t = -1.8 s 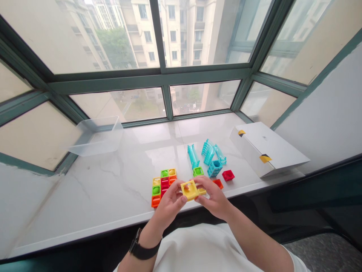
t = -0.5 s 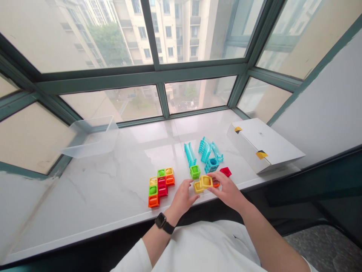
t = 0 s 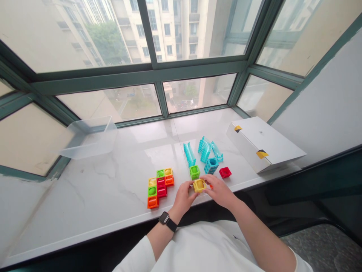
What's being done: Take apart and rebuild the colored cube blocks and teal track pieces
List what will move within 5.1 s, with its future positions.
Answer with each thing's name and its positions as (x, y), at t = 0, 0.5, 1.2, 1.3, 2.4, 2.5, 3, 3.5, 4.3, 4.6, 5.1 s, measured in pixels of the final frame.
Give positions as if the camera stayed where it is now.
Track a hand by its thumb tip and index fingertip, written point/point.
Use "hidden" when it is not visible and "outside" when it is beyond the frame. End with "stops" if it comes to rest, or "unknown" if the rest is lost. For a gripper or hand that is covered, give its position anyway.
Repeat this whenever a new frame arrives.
orange cube block: (153, 202) (153, 202) (153, 202) (153, 202) (153, 202) (153, 202) (153, 202) (153, 202) (154, 205) (156, 204) (164, 197)
left hand: (197, 193)/(195, 183) (197, 193)/(195, 184) (198, 194)/(195, 183) (197, 193)/(195, 183) (196, 195)/(195, 182) (196, 195)/(195, 182) (184, 194)/(182, 184) (156, 185)/(157, 179) (160, 183)/(159, 179) stops
right hand: (205, 189)/(199, 179) (204, 189)/(198, 179) (204, 189)/(198, 180) (204, 189)/(198, 180) (204, 190)/(198, 180) (204, 190)/(198, 180) (204, 189)/(199, 177) (180, 195)/(175, 192) (159, 212)/(159, 206) (162, 205)/(160, 205) (173, 198)/(170, 200)

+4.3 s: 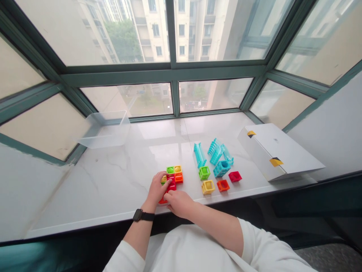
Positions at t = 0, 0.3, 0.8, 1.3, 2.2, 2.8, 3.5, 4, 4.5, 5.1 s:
orange cube block: (163, 199) (165, 199) (175, 193) (204, 176) (203, 180) (205, 182) (208, 185) (215, 184) (227, 183) (231, 183)
left hand: (169, 179)/(169, 175) (170, 179)/(169, 175) (170, 179)/(170, 176) (181, 178)/(183, 174) (201, 190)/(195, 176) (204, 192)/(199, 177) (207, 189)/(202, 177) (211, 192)/(208, 178) (221, 191)/(220, 177) (226, 189)/(227, 180)
right hand: (167, 207)/(167, 202) (171, 200)/(168, 200) (183, 195)/(180, 197) (211, 182)/(210, 182) (208, 188)/(208, 172) (210, 189)/(208, 175) (211, 191)/(210, 175) (217, 190)/(216, 176) (228, 189)/(226, 173) (234, 187)/(230, 175)

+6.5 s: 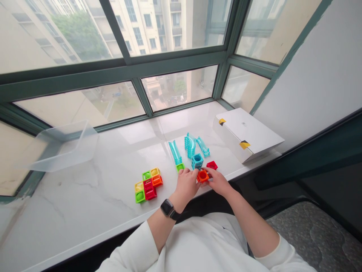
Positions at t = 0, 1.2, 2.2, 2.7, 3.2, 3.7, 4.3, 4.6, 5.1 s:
red cube block: (150, 193) (150, 193) (154, 199) (157, 186) (164, 184) (162, 187) (161, 187) (163, 189) (165, 190)
left hand: (200, 182)/(199, 175) (149, 185)/(150, 179) (150, 182)/(148, 181) (149, 181)/(148, 181) (148, 182)/(145, 176) (162, 196)/(157, 181) (160, 195)/(157, 182) (161, 197)/(158, 183) (163, 198)/(160, 184)
right hand: (207, 182)/(201, 169) (205, 175)/(201, 170) (160, 198)/(159, 200) (164, 191)/(165, 189) (168, 190)/(173, 180) (165, 196)/(166, 176) (165, 195)/(164, 177) (167, 196)/(166, 179) (168, 197)/(167, 180)

